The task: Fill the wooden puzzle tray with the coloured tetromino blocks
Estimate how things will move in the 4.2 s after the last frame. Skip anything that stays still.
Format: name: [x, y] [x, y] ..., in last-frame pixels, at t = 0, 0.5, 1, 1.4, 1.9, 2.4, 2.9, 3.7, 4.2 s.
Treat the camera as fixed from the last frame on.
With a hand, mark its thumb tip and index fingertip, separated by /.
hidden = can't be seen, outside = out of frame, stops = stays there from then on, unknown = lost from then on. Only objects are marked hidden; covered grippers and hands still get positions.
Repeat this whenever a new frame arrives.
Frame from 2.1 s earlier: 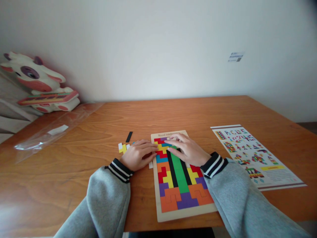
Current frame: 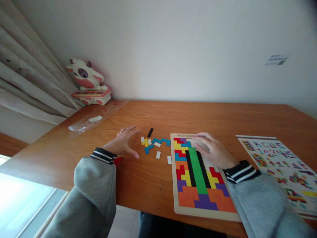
red Z-shaped block: [118, 160] [118, 160] [118, 160] [135, 158] [149, 154] [149, 155] [149, 156] [144, 162] [144, 162]
small white block: [169, 160] [169, 160] hidden hidden hidden hidden [158, 150] [157, 155] [157, 155]
left hand: [139, 157]/[142, 131] [111, 110]/[116, 113] [91, 128]/[105, 128] [94, 127]/[106, 127] [148, 143]/[149, 136] [157, 154]/[154, 131] [153, 153]/[152, 133] [146, 147]/[148, 143] [149, 149]/[150, 144]
right hand: [195, 144]/[190, 139] [195, 144]/[189, 139] [144, 167]/[141, 159] [140, 166]/[138, 156] [160, 156]/[158, 147] [158, 179]/[158, 162] [162, 159]/[158, 147] [159, 167]/[156, 154] [199, 137]/[196, 132]

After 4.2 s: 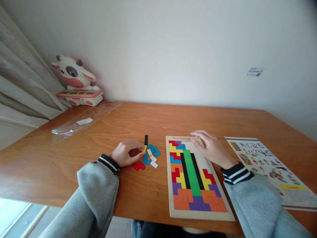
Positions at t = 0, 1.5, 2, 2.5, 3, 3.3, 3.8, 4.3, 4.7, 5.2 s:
blue L-shaped block: [156, 152] [162, 148] [176, 143] [192, 140] [201, 131] [201, 131] [195, 141] stops
left hand: [144, 153]/[146, 148] [163, 152]/[164, 149] [178, 146]/[176, 136] [183, 151]/[184, 146] [185, 161]/[188, 152] [184, 161]/[187, 154] [184, 162]/[185, 156] stops
right hand: [193, 140]/[190, 135] [201, 139]/[198, 133] [194, 145]/[190, 143] [193, 143]/[193, 146] [200, 136]/[199, 139] [202, 135]/[199, 138] [199, 141]/[194, 139] [196, 143]/[195, 140] stops

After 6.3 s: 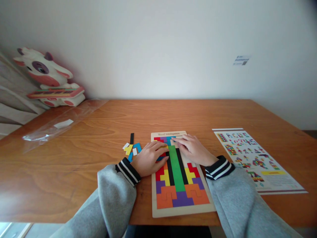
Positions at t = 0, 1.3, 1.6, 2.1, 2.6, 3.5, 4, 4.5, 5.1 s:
red Z-shaped block: hidden [122, 168] [122, 168] [122, 168] [122, 168] [123, 168] [137, 153] [174, 141] [176, 137]
left hand: [168, 158]/[171, 152] [132, 158]/[133, 143] [131, 160]/[132, 144] [130, 150]/[132, 144] [131, 151]/[132, 142] [120, 171]/[122, 164] [138, 154]/[135, 151] [175, 141]/[172, 138] [169, 143]/[170, 141]
right hand: [179, 144]/[171, 139] [182, 139]/[177, 135] [181, 140]/[177, 136] [181, 140]/[177, 135] [180, 141]/[173, 137] [180, 141]/[175, 137] [180, 141]/[175, 138] [177, 145]/[173, 139] [179, 137]/[178, 137]

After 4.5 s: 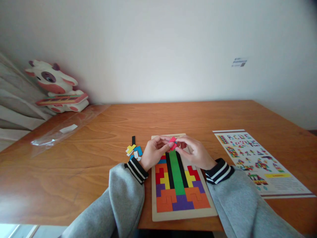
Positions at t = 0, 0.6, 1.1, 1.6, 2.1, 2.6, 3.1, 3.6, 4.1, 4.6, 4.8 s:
blue L-shaped block: [139, 150] [139, 150] [139, 150] [139, 150] [139, 150] [139, 150] [139, 150] [139, 150] [147, 148] [142, 141] [145, 142]
blue L-shaped block: hidden hidden hidden hidden hidden [122, 161] [121, 159] [121, 159] [136, 153] [135, 157] [133, 154]
small white block: [141, 160] [141, 160] [141, 160] [141, 160] [141, 160] [141, 160] [141, 160] [141, 160] [148, 155] [142, 149] [145, 151]
small white block: [136, 155] [136, 155] [136, 155] [136, 155] [136, 155] [136, 155] [136, 155] [136, 155] [142, 152] stops
small white block: hidden hidden hidden hidden hidden hidden [130, 153] [130, 153] [139, 146] [136, 144] [136, 144]
left hand: [174, 144]/[172, 141] [168, 146]/[170, 144] [171, 153]/[175, 148] [171, 154]/[175, 150] [170, 153]/[174, 150] [132, 147]/[133, 144] [121, 140]/[123, 133] [108, 172]/[111, 139] [149, 159]/[142, 133] [142, 148]/[142, 137] [137, 160]/[138, 141]
right hand: [176, 148]/[172, 142] [178, 140]/[177, 140] [176, 144]/[174, 144] [177, 144]/[174, 142] [179, 144]/[172, 141] [180, 142]/[176, 139] [179, 143]/[176, 140] stops

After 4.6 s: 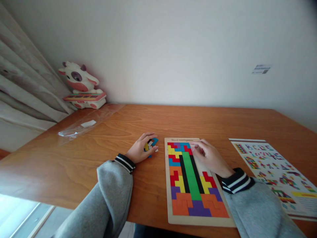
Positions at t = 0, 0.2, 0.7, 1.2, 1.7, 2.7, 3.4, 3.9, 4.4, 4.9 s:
blue L-shaped block: [150, 156] [147, 153] [152, 150] stops
left hand: [157, 147]/[157, 137] [151, 159]/[153, 141] [150, 153]/[150, 142] [152, 151]/[152, 144] [150, 147]/[150, 144] [148, 157]/[149, 144] [147, 148]/[148, 143] [153, 156]/[154, 147] [141, 149]/[149, 140] [145, 145]/[149, 142]
right hand: [193, 148]/[189, 145] [193, 148]/[190, 145] [197, 142]/[194, 140] [201, 139]/[198, 137] stops

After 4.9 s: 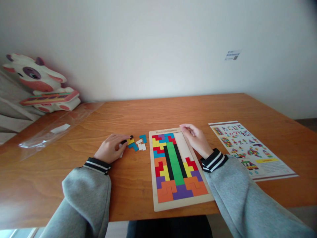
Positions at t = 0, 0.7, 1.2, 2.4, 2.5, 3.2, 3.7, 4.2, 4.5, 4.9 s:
yellow T-shaped block: [130, 141] [127, 144] [130, 144] [182, 144] [184, 145] [184, 152] [183, 153] stops
left hand: [127, 143]/[132, 139] [130, 146]/[134, 141] [134, 146]/[135, 139] [151, 141]/[153, 140] [144, 140]/[145, 140] [139, 140]/[140, 139] [139, 140]/[140, 140] [138, 139]/[139, 139] [133, 139]/[135, 137] [147, 142]/[145, 133]
right hand: [182, 128]/[180, 127] [182, 128]/[180, 127] [182, 128]/[180, 127] [182, 143]/[181, 141] [182, 145]/[185, 145] [181, 150]/[183, 148] [180, 150]/[181, 148] [179, 147]/[182, 152] [180, 141]/[181, 146] [180, 139]/[180, 143]

